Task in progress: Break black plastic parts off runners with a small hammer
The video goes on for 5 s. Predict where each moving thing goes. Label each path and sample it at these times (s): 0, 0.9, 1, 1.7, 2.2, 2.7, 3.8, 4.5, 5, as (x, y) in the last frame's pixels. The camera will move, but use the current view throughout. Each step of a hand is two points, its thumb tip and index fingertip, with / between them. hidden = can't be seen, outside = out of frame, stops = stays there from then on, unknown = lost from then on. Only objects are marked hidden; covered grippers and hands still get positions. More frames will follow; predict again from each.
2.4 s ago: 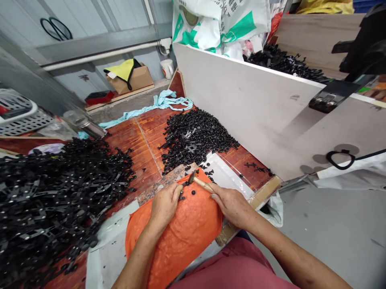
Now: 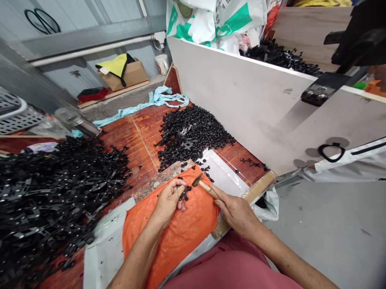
small hammer with wooden handle: (210, 191) (206, 188) (206, 189) (209, 189) (207, 189) (213, 186) (204, 204) (206, 199) (213, 203)
black plastic runner: (184, 193) (185, 193) (184, 193) (185, 194) (185, 194) (177, 196) (181, 201) hidden hidden
left hand: (187, 185)/(185, 186) (188, 187)/(181, 187) (188, 187)/(181, 186) (187, 187)/(182, 187) (187, 188)/(182, 187) (181, 189)/(177, 187) (186, 194)/(182, 193) (79, 169)/(75, 156) (130, 202)/(133, 193)
right hand: (219, 201)/(210, 185) (217, 201)/(205, 184) (219, 200)/(207, 183) (218, 202)/(207, 183) (220, 201)/(208, 184) (221, 198)/(212, 187) (216, 211)/(203, 196) (205, 196)/(208, 199) (206, 169)/(203, 163)

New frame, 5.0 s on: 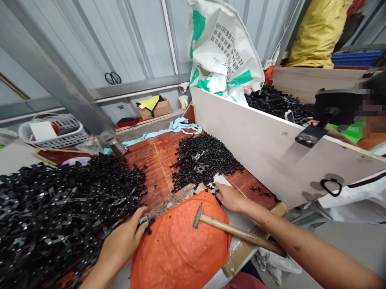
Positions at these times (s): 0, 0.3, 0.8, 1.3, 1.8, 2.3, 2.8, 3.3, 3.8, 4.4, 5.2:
handful of small black plastic parts: hidden hidden (202, 170) (197, 176) (179, 222) (179, 224) (178, 233) (177, 228) (181, 230) stops
left hand: (147, 220)/(149, 212) (168, 193)/(166, 194) unknown
right hand: (217, 193)/(214, 187) (205, 183)/(209, 177) (197, 168)/(199, 165) (187, 183)/(189, 175) (181, 234)/(171, 230) (177, 264)/(167, 243) (190, 274)/(178, 268) (173, 265)/(175, 270) (194, 271)/(190, 272) outside (172, 269)/(173, 271)

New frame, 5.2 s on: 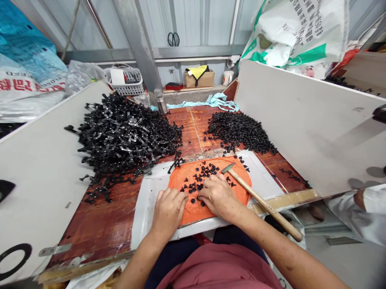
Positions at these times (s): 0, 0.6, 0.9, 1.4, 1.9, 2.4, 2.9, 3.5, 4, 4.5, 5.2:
handful of small black plastic parts: (202, 179) (198, 184) (198, 184) (197, 188) (196, 189) (204, 181) (209, 179) (209, 179) (205, 177) (200, 184) (197, 188)
left hand: (185, 197)/(186, 199) (181, 189)/(184, 191) (182, 187)/(185, 189) (188, 189)/(190, 191) (187, 179)/(189, 183) (195, 183)/(197, 186) (205, 186)/(207, 191) (205, 185)/(202, 192) (202, 187)/(198, 193) (190, 175)/(191, 178) (185, 172)/(186, 175)
right hand: (201, 194)/(201, 197) (206, 178)/(204, 182) (204, 182)/(203, 185) (200, 182)/(199, 184) (199, 170)/(199, 174) (209, 193)/(207, 194) (216, 193)/(215, 196) (222, 192)/(218, 194) (210, 186)/(212, 191) (209, 179)/(210, 184) (205, 173)/(206, 179)

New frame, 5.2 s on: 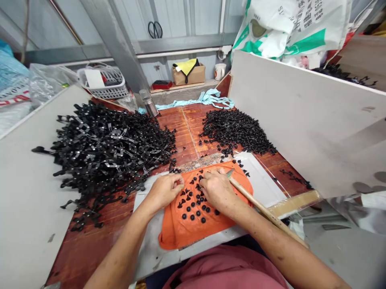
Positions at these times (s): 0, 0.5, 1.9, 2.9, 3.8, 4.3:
left hand: (181, 185)/(182, 189) (187, 196)/(188, 200) (177, 206)/(179, 207) (175, 186)/(178, 187) (183, 188)/(185, 191) (189, 183)/(190, 187)
right hand: (203, 185)/(205, 190) (200, 186)/(200, 189) (194, 199)/(198, 203) (198, 179)/(198, 183) (192, 179)/(194, 183) (199, 184)/(201, 188)

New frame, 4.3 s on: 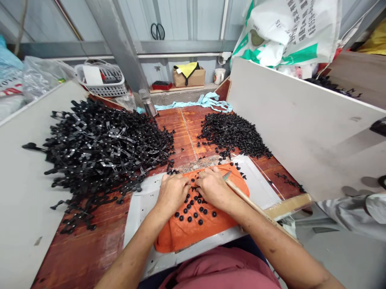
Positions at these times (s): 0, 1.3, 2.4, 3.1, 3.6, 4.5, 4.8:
handful of small black plastic parts: (194, 202) (202, 195) (195, 197) (191, 201) (187, 200) (203, 192) (199, 197)
left hand: (187, 185)/(187, 189) (172, 190)/(173, 194) (178, 201)/(182, 202) (176, 207)/(180, 208) (177, 208)/(179, 206) (199, 198)/(199, 203) (190, 203)/(191, 206)
right hand: (197, 186)/(198, 190) (211, 173)/(211, 179) (206, 189)/(203, 192) (195, 193)/(195, 195) (187, 200)/(190, 203) (209, 196)/(210, 202) (205, 190)/(205, 193)

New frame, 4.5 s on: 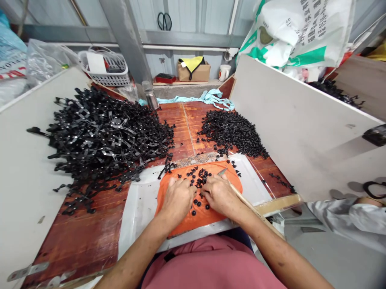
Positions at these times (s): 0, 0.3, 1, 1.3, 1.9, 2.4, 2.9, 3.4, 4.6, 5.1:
small hammer with wooden handle: (247, 203) (247, 203) (247, 203) (247, 203) (247, 203) (247, 203) (247, 203) (247, 203) (240, 197) (243, 203)
handful of small black plastic parts: (198, 185) (193, 190) (189, 191) (188, 193) (185, 193) (193, 187) (196, 187) stops
black plastic runner: (166, 167) (166, 167) (166, 167) (166, 167) (166, 167) (171, 162) (183, 206) (201, 238) (162, 233) (166, 227)
left hand: (194, 191)/(194, 196) (185, 195)/(186, 198) (181, 194)/(182, 198) (177, 193)/(179, 196) (165, 189)/(167, 192) (174, 158)/(170, 165) (190, 187)/(184, 190) (206, 220)/(195, 225) (167, 212)/(166, 212) (174, 207)/(168, 209)
right hand: (204, 190)/(205, 196) (200, 185)/(200, 187) (193, 195)/(197, 197) (193, 189)/(195, 193) (187, 190)/(189, 195) (209, 191)/(204, 187) (235, 209)/(226, 205) (213, 243)/(206, 232) (238, 203)/(238, 194) (242, 212)/(241, 212)

